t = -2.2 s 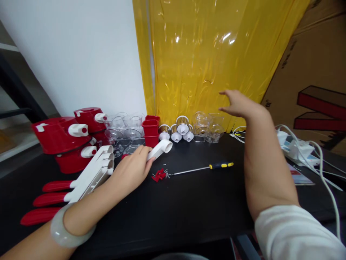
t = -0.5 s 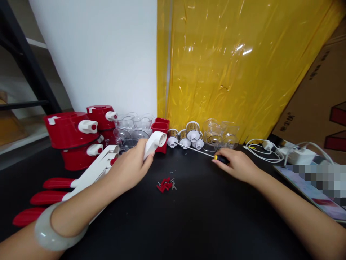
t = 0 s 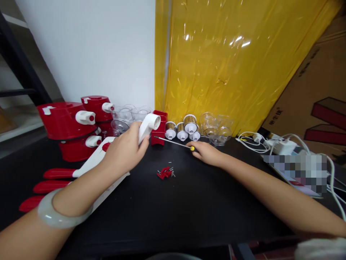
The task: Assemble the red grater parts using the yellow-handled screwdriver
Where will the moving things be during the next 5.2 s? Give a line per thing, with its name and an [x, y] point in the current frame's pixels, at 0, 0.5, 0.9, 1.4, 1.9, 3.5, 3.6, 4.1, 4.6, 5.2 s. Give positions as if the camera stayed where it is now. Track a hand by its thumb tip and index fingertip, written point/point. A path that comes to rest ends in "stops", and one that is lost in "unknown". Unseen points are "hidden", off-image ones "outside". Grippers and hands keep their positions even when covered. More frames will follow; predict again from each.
white crank handle with red grip: [143, 131] [141, 127] [135, 123] [139, 131] [144, 136] [145, 139] [146, 139] stops
yellow and black screwdriver: [186, 147] [178, 154] [200, 141] [202, 141] [198, 143] [193, 141] stops
left hand: [148, 137]/[142, 130] [143, 134]/[137, 125] [141, 130]/[133, 123] [148, 134]/[142, 123] [150, 139]/[146, 117] [152, 143]/[147, 121] [152, 143]/[147, 123] [152, 145]/[148, 125] [152, 145]/[146, 127] [153, 147]/[147, 129]
right hand: [193, 153]/[187, 149] [185, 162]/[176, 157] [196, 151]/[197, 152] [205, 146]/[202, 141] [203, 149]/[200, 144] [217, 130]/[211, 144] [213, 132]/[212, 145] [212, 134]/[211, 145] [212, 136]/[211, 144] [217, 138]/[215, 143]

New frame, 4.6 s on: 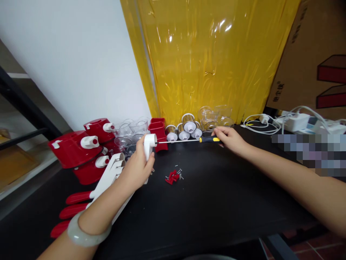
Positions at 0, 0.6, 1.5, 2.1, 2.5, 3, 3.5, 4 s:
right hand: [211, 131]/[213, 138] [216, 132]/[216, 136] [212, 126]/[215, 135] [212, 127]/[218, 134] [214, 127]/[216, 129] [217, 122]/[216, 130] [213, 125]/[216, 131] [214, 125]/[218, 125]

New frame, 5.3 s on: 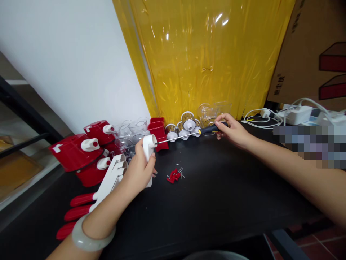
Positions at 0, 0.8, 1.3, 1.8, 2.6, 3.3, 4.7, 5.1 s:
right hand: [214, 123]/[216, 122] [213, 125]/[213, 131] [212, 126]/[214, 124] [212, 128]/[215, 120] [214, 124]/[215, 122] [215, 128]/[222, 121] [215, 125]/[216, 120] [215, 128]/[219, 116]

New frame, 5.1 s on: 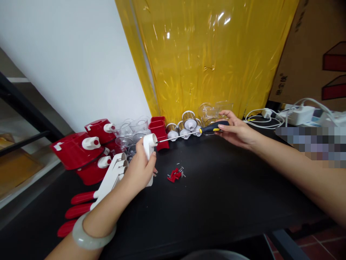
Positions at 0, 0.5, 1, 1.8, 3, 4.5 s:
right hand: [217, 127]/[220, 116] [218, 118]/[215, 124] [214, 124]/[216, 123] [216, 125]/[219, 116] [215, 127]/[215, 118] [216, 128]/[218, 114]

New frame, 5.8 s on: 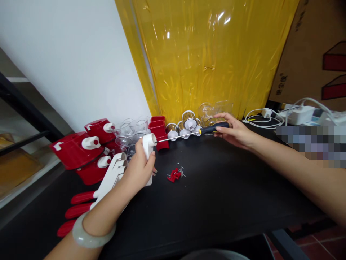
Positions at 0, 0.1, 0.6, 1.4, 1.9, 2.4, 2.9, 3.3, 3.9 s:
right hand: [215, 129]/[215, 118] [215, 130]/[215, 117] [216, 120]/[214, 123] [214, 130]/[215, 116] [216, 118]/[213, 124] [214, 126]/[214, 119] [216, 127]/[215, 119] [218, 117]/[213, 124] [213, 127]/[214, 120]

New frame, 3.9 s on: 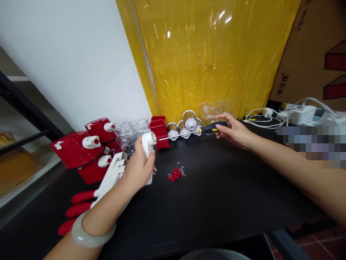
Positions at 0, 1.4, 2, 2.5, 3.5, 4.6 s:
right hand: [214, 126]/[214, 119] [218, 119]/[217, 119] [214, 125]/[214, 119] [217, 117]/[214, 122] [218, 119]/[214, 124] [226, 114]/[221, 118]

